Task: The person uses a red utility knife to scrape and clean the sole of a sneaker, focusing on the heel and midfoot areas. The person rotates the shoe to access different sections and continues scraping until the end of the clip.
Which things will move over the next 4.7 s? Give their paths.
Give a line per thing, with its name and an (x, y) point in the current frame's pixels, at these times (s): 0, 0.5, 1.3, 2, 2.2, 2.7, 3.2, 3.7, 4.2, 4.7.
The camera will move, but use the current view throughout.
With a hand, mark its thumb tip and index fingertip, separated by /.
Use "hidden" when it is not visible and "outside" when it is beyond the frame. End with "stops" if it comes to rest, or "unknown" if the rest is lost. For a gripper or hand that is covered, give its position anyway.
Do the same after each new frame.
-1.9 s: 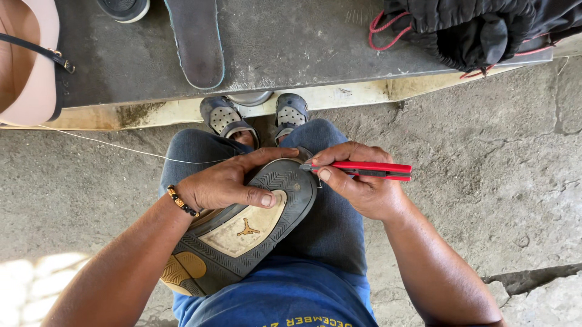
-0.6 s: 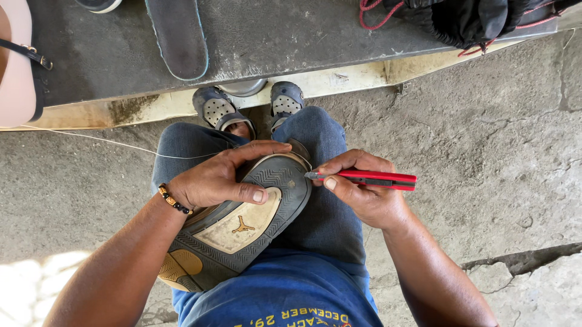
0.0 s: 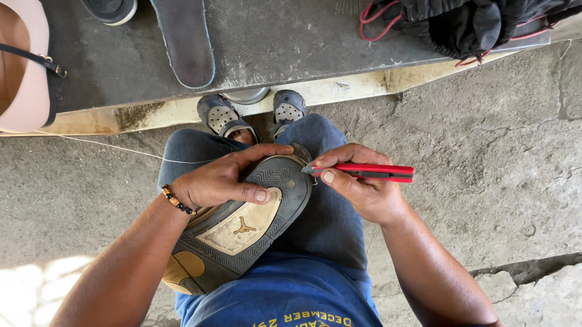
red utility knife: (361, 172) (358, 172) (355, 167) (320, 152) (315, 146) (372, 172) (362, 172) (369, 181) (374, 192) (375, 205)
left hand: (269, 198)/(291, 150) (267, 197)/(292, 150) (270, 200)/(292, 150) (273, 200)/(294, 148) (271, 202)/(294, 150) (263, 202)/(296, 154) (266, 205)/(297, 156) (268, 207)/(297, 161) (269, 209)/(298, 160) (270, 212)/(299, 161)
right hand: (323, 168)/(321, 158) (321, 170)/(320, 159) (324, 170)/(322, 159) (299, 170)/(306, 164) (305, 157)/(310, 165) (326, 179)/(326, 162) (317, 171)/(314, 161) (327, 182)/(323, 169) (332, 191)/(329, 179) (335, 196)/(333, 185)

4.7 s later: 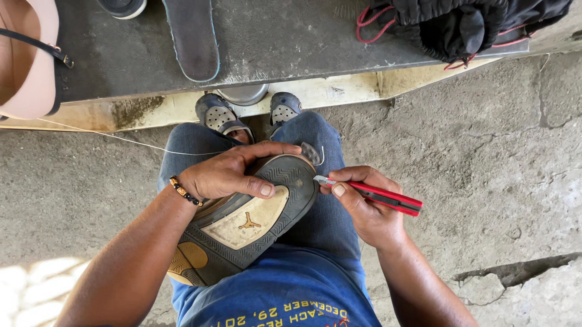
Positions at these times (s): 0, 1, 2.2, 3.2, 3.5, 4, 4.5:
red utility knife: (371, 193) (345, 223) (393, 190) (345, 171) (345, 172) (353, 182) (357, 200)
gray sneaker with black and yellow sole: (240, 218) (240, 218) (235, 208) (219, 188) stops
left hand: (273, 197)/(300, 153) (273, 193)/(298, 149) (300, 236)/(275, 142) (267, 236)/(260, 155) (267, 236)/(260, 160) (269, 239)/(264, 165) (270, 241)/(264, 167)
right hand: (333, 185)/(331, 175) (319, 194)/(316, 187) (368, 173)/(363, 158) (305, 173)/(301, 166) (305, 173)/(302, 167) (314, 182)/(311, 175) (318, 192)/(319, 185)

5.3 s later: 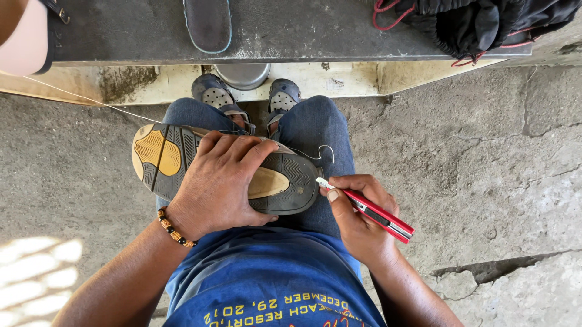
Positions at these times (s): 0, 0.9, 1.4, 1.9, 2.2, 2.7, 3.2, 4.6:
red utility knife: (366, 208) (422, 133) (311, 106) (233, 130) (200, 182) (188, 186) (197, 201) (196, 196)
gray sneaker with black and yellow sole: (226, 171) (326, 144) (197, 179) (183, 173) (178, 180) (177, 180) (183, 184) (184, 184)
left hand: (272, 223)/(275, 148) (363, 217)/(292, 108) (176, 162)/(137, 103) (91, 136)/(135, 126) (96, 149)/(135, 135) (89, 152)/(133, 139) (97, 153)/(140, 145) (101, 152)/(141, 144)
right hand: (332, 189)/(334, 183) (403, 102)/(400, 82) (281, 85)/(270, 73) (197, 127)/(192, 121) (150, 187)/(149, 168) (129, 185)/(128, 177) (143, 199)/(137, 192) (139, 192)/(137, 184)

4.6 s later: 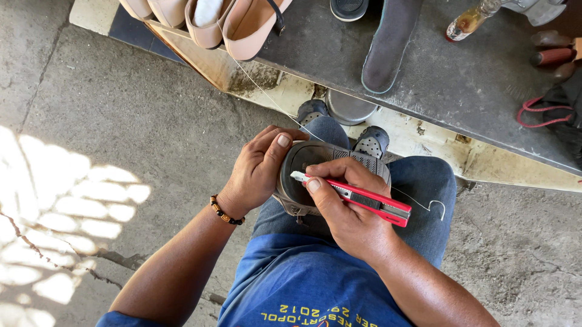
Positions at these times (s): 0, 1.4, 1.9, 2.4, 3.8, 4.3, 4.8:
red utility knife: (354, 195) (356, 206) (359, 207) (357, 186) (359, 202) (380, 180) (400, 167)
left hand: (287, 133)/(307, 138) (288, 131)/(309, 137) (287, 130)/(308, 136) (288, 132)/(308, 135) (287, 133)/(308, 139) (309, 175)/(286, 132) (266, 172)/(281, 134)
right hand: (313, 174)/(311, 167) (312, 194)/(314, 190) (313, 198)/(316, 193) (317, 167)/(315, 161) (311, 196)/(315, 191) (355, 175)/(344, 165) (375, 155)/(369, 145)

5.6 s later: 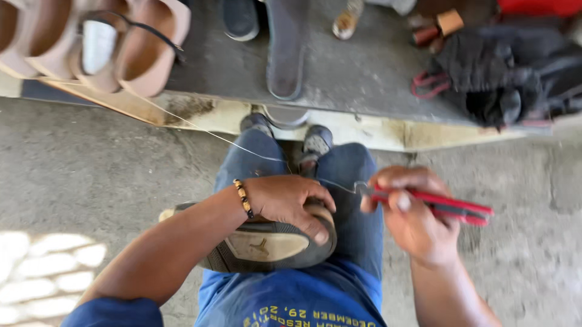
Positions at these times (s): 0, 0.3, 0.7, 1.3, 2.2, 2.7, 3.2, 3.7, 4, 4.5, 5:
red utility knife: (427, 203) (402, 210) (409, 197) (397, 183) (398, 190) (401, 205) (398, 219) (405, 219) (414, 213) (404, 211) (403, 207)
gray sneaker with black and yellow sole: (255, 236) (256, 217) (277, 187) (275, 190) (277, 192) stops
left hand: (321, 241)/(332, 213) (314, 266)/(320, 185) (328, 179)/(334, 159) (320, 173)/(318, 172) (322, 177)/(322, 175) (323, 178)/(323, 175) (322, 179)/(323, 177) (323, 176)/(324, 173) (356, 186)/(331, 174) (333, 198)/(344, 166) (353, 193)/(356, 193)
right hand: (397, 199)/(388, 187) (378, 206)/(368, 190) (369, 190)/(368, 176) (357, 174)/(357, 165) (361, 185)/(360, 176) (366, 196)/(366, 187) (367, 204)/(368, 196) (378, 209)/(373, 200) (393, 200)/(387, 191) (382, 200)/(377, 191) (388, 194)/(378, 188)

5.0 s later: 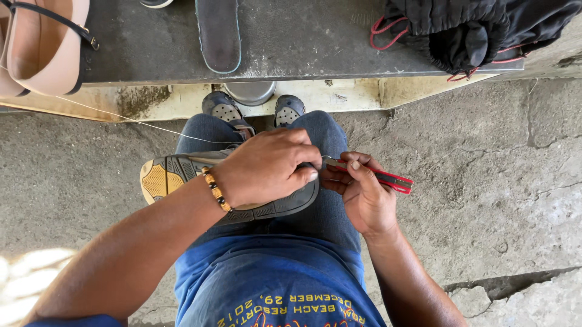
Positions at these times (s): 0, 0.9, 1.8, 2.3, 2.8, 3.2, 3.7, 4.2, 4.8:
red utility knife: (370, 175) (363, 186) (358, 171) (355, 170) (351, 166) (359, 171) (362, 182) (366, 166) (353, 168)
left hand: (313, 171)/(318, 169) (311, 165)/(303, 169) (303, 157)/(302, 158) (302, 155)/(304, 157) (314, 171)/(306, 170) (304, 172)/(298, 169) (290, 149)/(291, 153) (264, 141)/(265, 139) (171, 169)/(147, 151)
right hand: (353, 164)/(344, 159) (347, 179)/(334, 175) (337, 165)/(333, 157) (333, 166)/(326, 162) (332, 165)/(319, 163) (338, 166)/(332, 158) (340, 188)/(331, 183) (349, 163)/(334, 157) (343, 160)/(332, 154)

